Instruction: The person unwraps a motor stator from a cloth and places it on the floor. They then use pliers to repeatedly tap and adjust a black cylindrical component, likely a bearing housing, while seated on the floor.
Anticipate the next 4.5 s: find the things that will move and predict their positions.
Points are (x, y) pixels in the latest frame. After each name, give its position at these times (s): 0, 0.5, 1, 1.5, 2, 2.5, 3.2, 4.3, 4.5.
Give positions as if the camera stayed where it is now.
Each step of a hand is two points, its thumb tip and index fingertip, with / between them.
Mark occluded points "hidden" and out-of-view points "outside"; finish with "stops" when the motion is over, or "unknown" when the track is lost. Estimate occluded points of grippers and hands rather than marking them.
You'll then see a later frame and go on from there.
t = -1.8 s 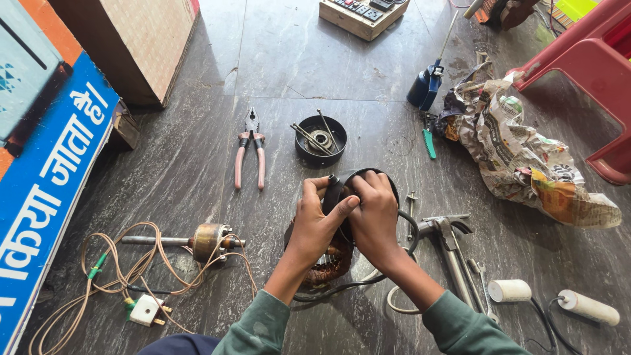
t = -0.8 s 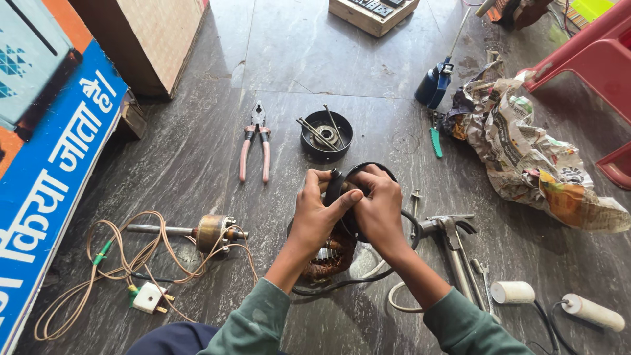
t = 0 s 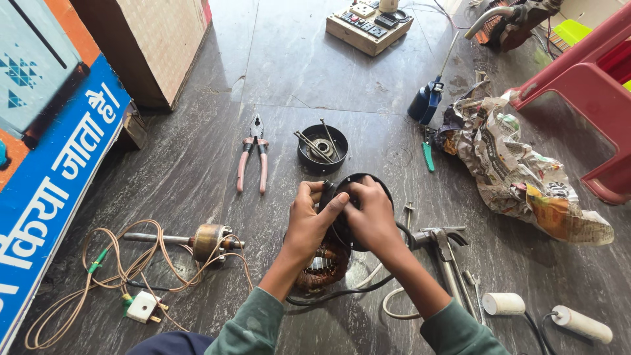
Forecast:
black cylindrical motor housing: (359, 209) (362, 212) (362, 211) (364, 211) (366, 215) (369, 212) (365, 214) stops
black sleeved motor cable: (371, 288) (368, 299) (371, 299) (370, 294) (370, 304) stops
left hand: (344, 197)/(330, 187) (347, 204)/(329, 189) (348, 198)/(332, 186) (349, 196)/(333, 184) (346, 202)/(334, 184) (338, 205)/(334, 184) (341, 198)/(336, 184) (348, 209)/(342, 186) (348, 208)/(342, 187)
right hand: (344, 200)/(347, 192) (349, 204)/(345, 193) (350, 199)/(351, 194) (357, 216)/(364, 200) (362, 208)/(363, 203) (347, 214)/(351, 197) (346, 208)/(347, 195) (357, 203)/(356, 199) (351, 199)/(355, 199)

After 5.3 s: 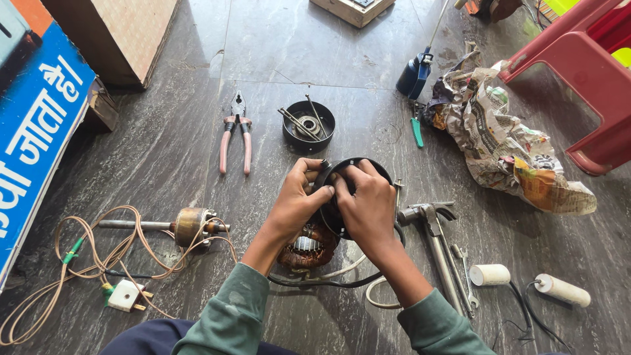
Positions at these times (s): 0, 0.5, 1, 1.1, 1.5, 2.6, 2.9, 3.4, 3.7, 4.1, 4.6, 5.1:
black cylindrical motor housing: (356, 196) (355, 195) (355, 194) (356, 193) (356, 194) (354, 194) (352, 196) (345, 195) (355, 193) (356, 196) (344, 188) (351, 188)
black sleeved motor cable: (361, 283) (359, 280) (360, 278) (360, 281) (360, 283) (352, 278) (355, 270) (343, 273) (346, 274) stops
left hand: (332, 189)/(327, 166) (329, 190)/(326, 165) (332, 189)/(327, 165) (331, 190)/(327, 164) (330, 189)/(325, 165) (334, 189)/(330, 168) (334, 187)/(328, 164) (322, 189)/(319, 169) (333, 189)/(330, 158) (339, 187)/(337, 155) (321, 177)/(333, 161) (323, 177)/(336, 158)
right hand: (337, 175)/(338, 172) (335, 173)/(340, 175) (339, 180)/(340, 173) (338, 178)/(338, 170) (333, 177)/(337, 173) (343, 177)/(345, 168) (352, 186)/(355, 173) (337, 184)/(333, 175) (347, 182)/(344, 173) (354, 186)/(363, 176) (342, 174)/(349, 178) (333, 184)/(337, 185)

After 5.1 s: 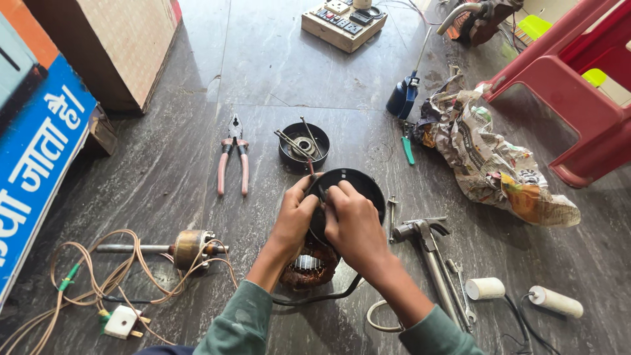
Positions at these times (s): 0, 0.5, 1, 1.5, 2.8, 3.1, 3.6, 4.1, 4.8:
black cylindrical motor housing: (346, 206) (347, 207) (347, 213) (347, 213) (337, 209) (337, 209) (336, 213) (342, 214) (331, 220)
black sleeved motor cable: (348, 293) (345, 291) (352, 286) (349, 290) (345, 286) (340, 287) (336, 282) (342, 288) (345, 293)
left hand: (319, 196)/(331, 178) (324, 197)/(337, 180) (323, 200)/(335, 183) (324, 196)/(331, 182) (313, 196)/(320, 179) (313, 194)/(319, 178) (313, 197)/(319, 183) (323, 198)/(316, 186) (318, 182)/(311, 180)
right hand: (328, 203)/(332, 204) (343, 196)/(348, 197) (338, 203)/(346, 200) (337, 204)/(346, 201) (339, 207)/(347, 209) (338, 199)/(347, 209) (330, 200)/(333, 209) (334, 198)/(340, 190) (332, 208)/(340, 207)

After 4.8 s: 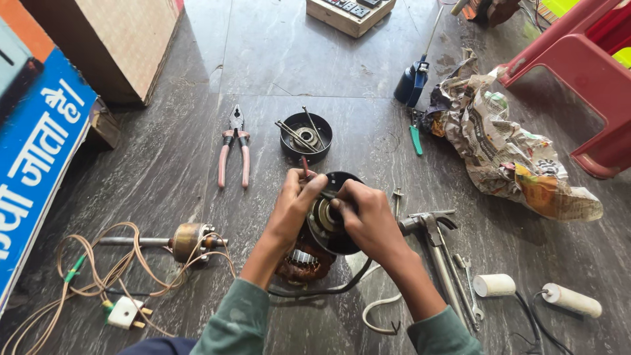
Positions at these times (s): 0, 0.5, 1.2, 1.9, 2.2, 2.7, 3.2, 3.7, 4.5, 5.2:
black cylindrical motor housing: (336, 212) (342, 215) (339, 232) (346, 223) (345, 220) (354, 209) (344, 210) (342, 210) (380, 199) (368, 215)
black sleeved motor cable: (349, 286) (348, 294) (336, 306) (349, 288) (348, 284) (348, 278) (342, 275) (352, 269) (367, 254) (359, 266)
left hand: (323, 173)/(317, 171) (293, 183)/(336, 156) (337, 225)/(345, 188) (341, 214)/(347, 177) (339, 212)/(346, 173) (336, 179)/(350, 163) (338, 177)/(338, 151) (343, 190)/(349, 165) (397, 162)/(370, 166) (367, 172)/(353, 177)
right hand: (337, 200)/(345, 198) (340, 213)/(352, 215) (340, 229)/(351, 232) (347, 222)/(363, 223) (345, 219)/(361, 218) (350, 206)/(363, 208) (344, 203)/(354, 203) (346, 200)/(357, 202) (388, 187)/(392, 191) (368, 209)/(371, 210)

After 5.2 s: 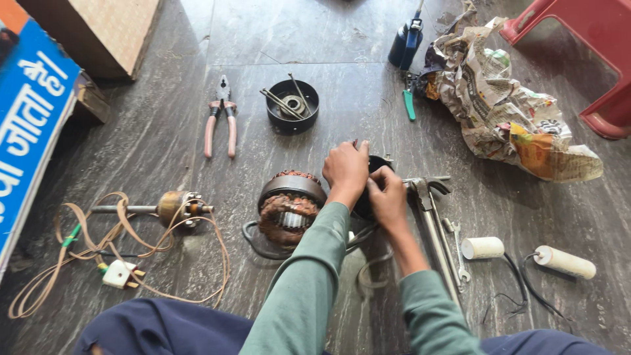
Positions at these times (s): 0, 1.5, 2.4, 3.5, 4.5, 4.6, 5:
black cylindrical motor housing: (368, 185) (378, 176) (368, 168) (347, 151) (355, 156) stops
pink-handled pliers: (222, 113) (222, 113) (222, 113) (222, 113) (245, 120) (238, 117) (257, 130)
black sleeved motor cable: (361, 237) (358, 231) (368, 212) (341, 205) stops
left hand: (365, 141)/(352, 148) (382, 150)/(380, 144) (395, 148)/(398, 136) (376, 136)/(381, 126) (387, 138)/(388, 135) stops
right hand: (367, 179)/(370, 180) (375, 172)/(376, 176) (340, 151)/(355, 133) (320, 117)/(329, 110) (243, 169)/(257, 146) (249, 162)/(255, 123) (266, 135)/(268, 134)

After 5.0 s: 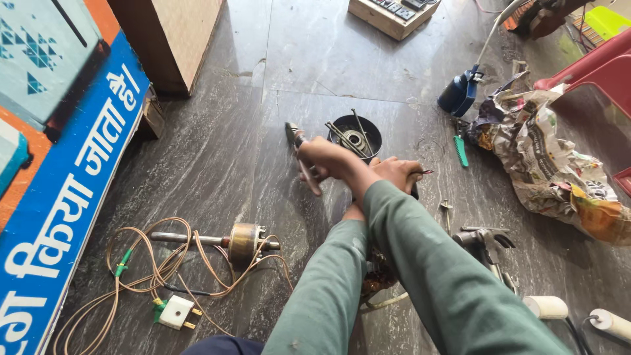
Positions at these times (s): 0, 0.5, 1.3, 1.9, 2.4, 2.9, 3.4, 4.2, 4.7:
black cylindrical motor housing: (392, 191) (375, 187) (362, 181) (362, 184) (359, 186) (362, 186) (361, 187) (362, 182) (379, 173)
pink-handled pliers: (303, 158) (487, 85) (446, 209) (447, 213) (440, 213) (445, 213) (440, 211) (441, 212) (465, 211)
left hand: (424, 177)/(423, 175) (397, 171)/(394, 166) (385, 163)/(383, 156) (384, 162)/(378, 156) (384, 165)/(381, 160) (391, 169)/(388, 165) (390, 172)/(392, 166) (370, 191)/(351, 135) (372, 162)/(366, 150)
right hand: (300, 161)/(299, 159) (440, 138)/(435, 110) (429, 239)/(428, 220) (440, 238)/(429, 218) (436, 241)/(428, 222) (442, 245)/(432, 224) (442, 244)/(431, 220) (437, 234)/(439, 218) (456, 244)/(452, 216)

